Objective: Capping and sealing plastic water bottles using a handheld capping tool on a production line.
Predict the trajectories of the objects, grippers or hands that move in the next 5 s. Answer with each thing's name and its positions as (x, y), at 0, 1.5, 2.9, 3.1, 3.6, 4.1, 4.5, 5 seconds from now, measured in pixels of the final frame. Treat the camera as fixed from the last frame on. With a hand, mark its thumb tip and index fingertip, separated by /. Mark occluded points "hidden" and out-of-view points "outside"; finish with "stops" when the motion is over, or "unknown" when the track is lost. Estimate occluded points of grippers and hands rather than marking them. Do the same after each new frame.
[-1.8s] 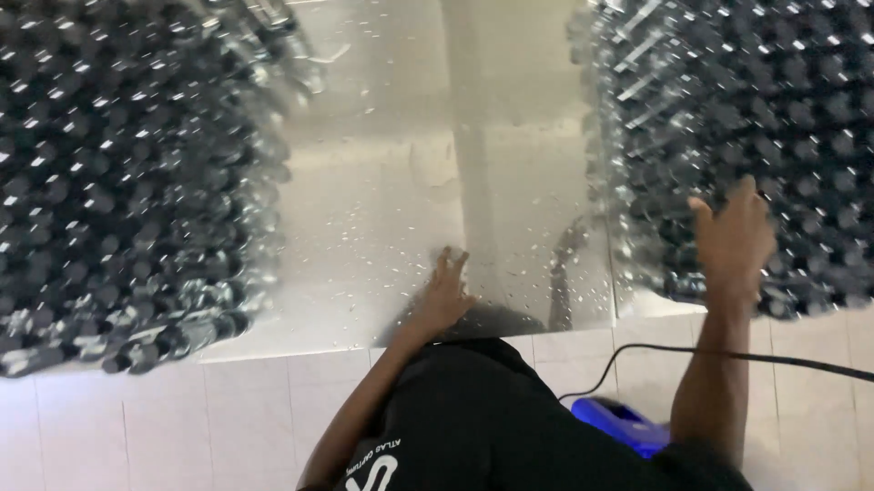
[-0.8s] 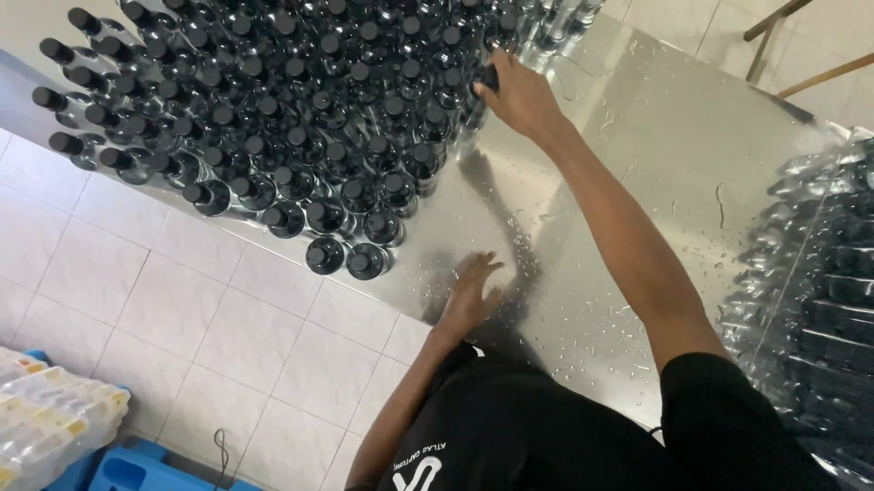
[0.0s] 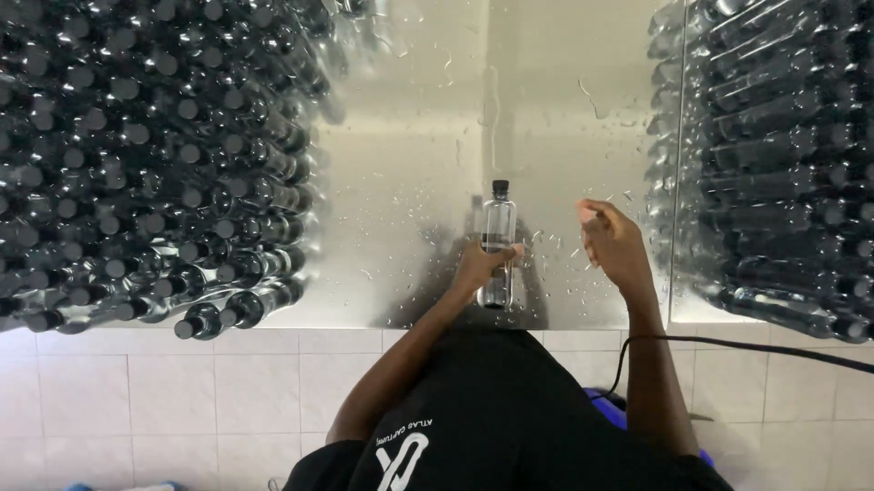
clear water bottle with black cap: (498, 245) (524, 272) (569, 286) (609, 275) (731, 265) (768, 249) hidden hidden
left hand: (519, 249)/(492, 242) (532, 303)/(520, 260) (569, 283)/(580, 270) (610, 268)/(625, 265) (668, 284)/(686, 233) (536, 283)/(526, 246) (498, 282)/(488, 247) (400, 291)/(384, 265)
right hand: (580, 212)/(576, 210) (572, 236)/(591, 262) (620, 278)/(626, 300) (659, 282)/(653, 305) (750, 265)/(760, 264) (789, 240)/(803, 238) (723, 235)/(749, 214) (351, 132)/(349, 102)

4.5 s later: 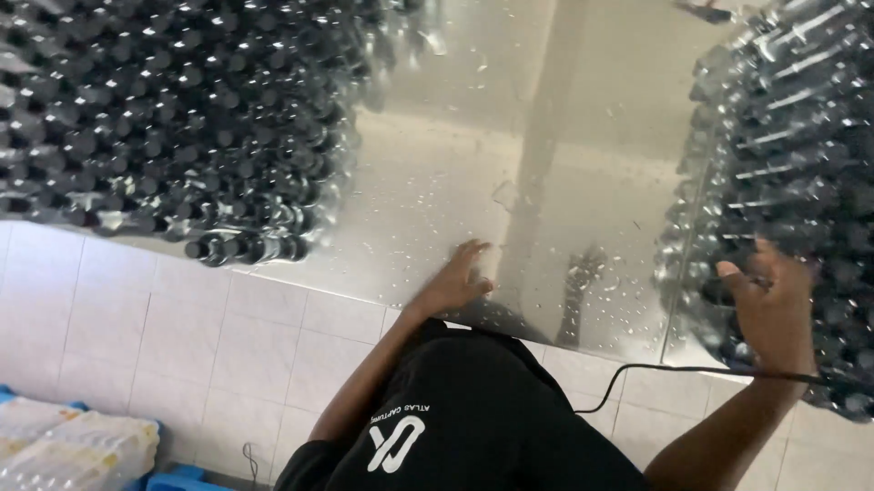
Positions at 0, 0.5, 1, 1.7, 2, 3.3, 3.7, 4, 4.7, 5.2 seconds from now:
clear water bottle with black cap: hidden hidden (338, 57) (461, 237) (469, 243) (479, 279) (481, 298) (499, 301) (603, 297) (735, 347)
left hand: (492, 280)/(491, 247) (401, 274)/(392, 247) (371, 239)/(354, 209) (475, 246)/(475, 244) (486, 250)/(488, 245) (476, 304)/(481, 286) (470, 321)/(473, 316) (499, 332)/(500, 328) (586, 298)/(617, 289) (582, 305)/(613, 270)
right hand: (721, 273)/(754, 258) (383, 112)/(388, 86) (328, 44)/(353, 34) (511, 173)/(524, 172) (550, 221)/(554, 221) (525, 268)/(541, 273) (530, 312)/(546, 275) (567, 294)/(567, 289) (670, 313)/(651, 313) (750, 350)/(767, 358)

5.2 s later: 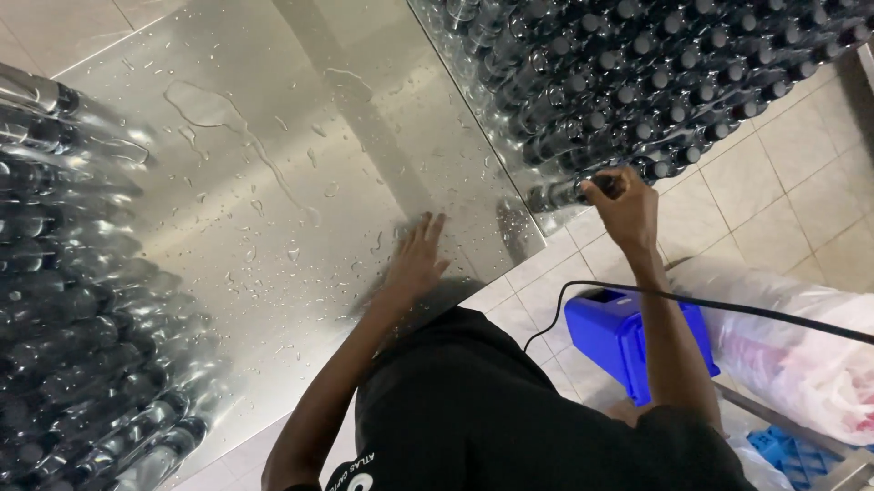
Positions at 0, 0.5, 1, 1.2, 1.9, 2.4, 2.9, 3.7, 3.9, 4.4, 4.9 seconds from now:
clear water bottle with black cap: (574, 192) (592, 173) hidden hidden hidden hidden hidden hidden hidden hidden hidden
clear water bottle with black cap: hidden hidden hidden hidden (89, 317) (288, 287) (327, 286) (335, 316) (339, 310) (351, 372) (401, 272)
left hand: (448, 260)/(445, 213) (403, 282)/(387, 248) (335, 324)/(307, 301) (310, 351)/(277, 334) (217, 348)/(152, 349) (310, 293)/(302, 283) (339, 283)/(342, 278) (354, 343)/(340, 319) (354, 339)/(338, 314) (342, 413)/(370, 393) (392, 272)/(392, 266)
right hand: (583, 187)/(599, 181) (602, 156)/(617, 152) (361, 192)/(367, 155) (144, 279)/(143, 249) (81, 316)/(69, 293) (206, 237)/(237, 236) (371, 227)/(383, 241) (336, 273)/(357, 253) (344, 261)/(386, 255) (403, 342)/(404, 308) (445, 245)/(459, 263)

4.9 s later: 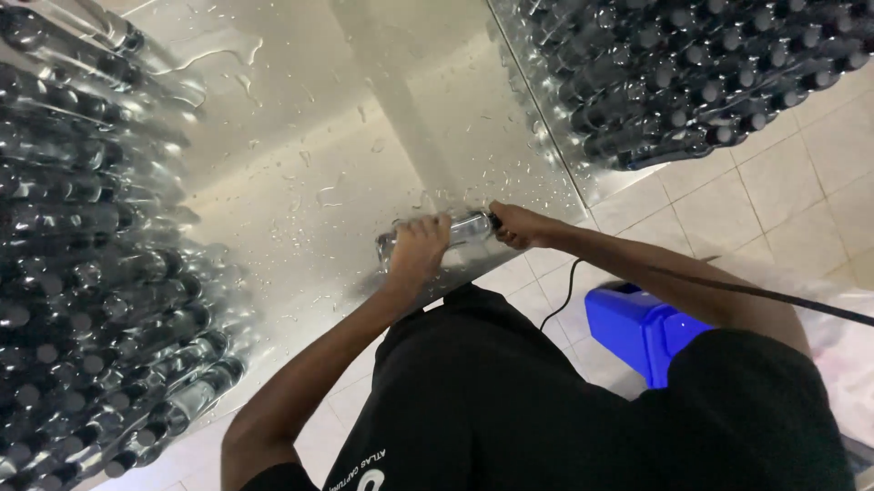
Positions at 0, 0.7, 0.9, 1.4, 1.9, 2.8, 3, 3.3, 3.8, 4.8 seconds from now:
clear water bottle with black cap: (440, 235) (609, 205) (640, 182) (647, 165) (645, 172) hidden hidden hidden hidden hidden
clear water bottle with black cap: (195, 396) (195, 396) (195, 396) (195, 396) (195, 396) (184, 398) (192, 389) (252, 364) (328, 281) (342, 308)
left hand: (433, 233)/(433, 226) (558, 246)/(564, 190) (516, 245)/(518, 201) (487, 252)/(477, 216) (387, 270)/(363, 242) (266, 445)/(262, 443) (274, 423)/(242, 442) (279, 361)/(207, 383) (329, 283)/(330, 280) (352, 331)/(342, 298)
right hand: (485, 212)/(499, 230) (628, 200)/(642, 198) (659, 181)/(673, 182) (668, 159)/(689, 151) (666, 152)/(722, 140) (167, 431)/(137, 412) (178, 427)/(159, 406) (206, 404)/(199, 382) (331, 243)/(353, 242) (348, 266)/(371, 253)

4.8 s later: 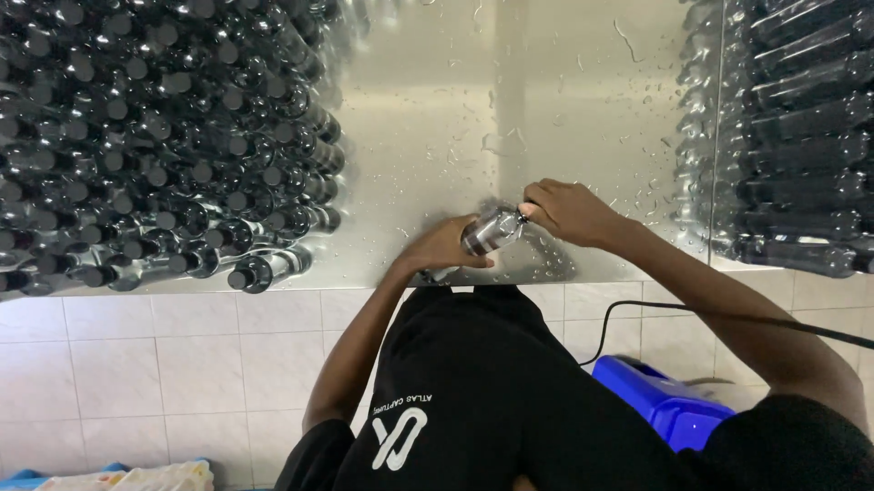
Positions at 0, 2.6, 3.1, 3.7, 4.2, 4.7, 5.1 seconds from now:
clear water bottle with black cap: (475, 243) hidden outside stops
clear water bottle with black cap: hidden hidden hidden outside (468, 177) (429, 211) (414, 224)
left hand: (493, 265)/(484, 234) (514, 224)/(501, 191) (473, 229)/(462, 208) (419, 229)/(411, 204) (496, 208)/(471, 153) (447, 207)/(444, 201) (432, 219)/(432, 207)

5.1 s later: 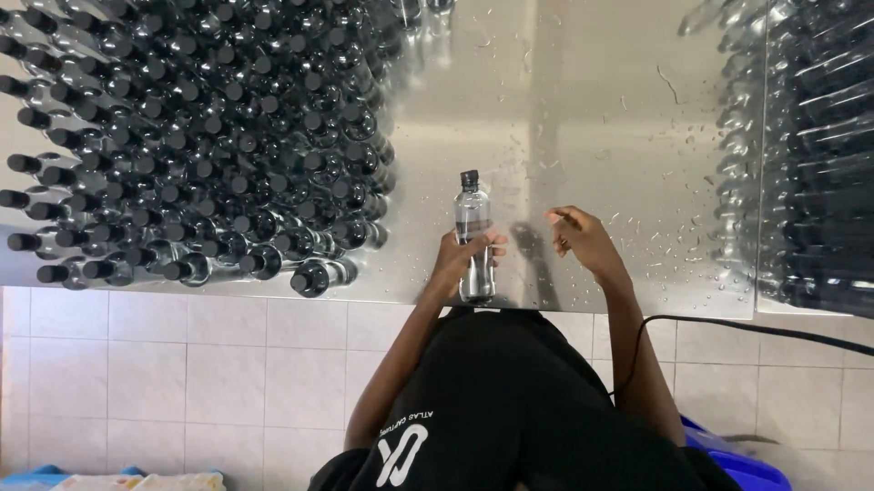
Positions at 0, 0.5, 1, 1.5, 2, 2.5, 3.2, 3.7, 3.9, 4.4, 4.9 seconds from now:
clear water bottle with black cap: (474, 239) (471, 241) (461, 250) (468, 288) (483, 259) (473, 281) (515, 285) (580, 224) (618, 190) (770, 37) outside
left hand: (494, 234)/(492, 224) (490, 245)/(487, 233) (487, 264)/(484, 242) (483, 306)/(493, 289) (497, 282)/(484, 249) (490, 306)/(499, 287) (522, 298)/(535, 298) (583, 223)/(595, 212) (615, 197)/(634, 176) (815, 122)/(815, 114) outside
right hand: (551, 217)/(548, 217) (533, 219)/(530, 217) (521, 223)/(519, 211) (511, 253)/(505, 235) (521, 216)/(539, 236) (521, 248)/(533, 251) (565, 242)/(578, 244) (623, 229)/(644, 241) (674, 183)/(668, 202) (786, 11)/(800, 9) outside

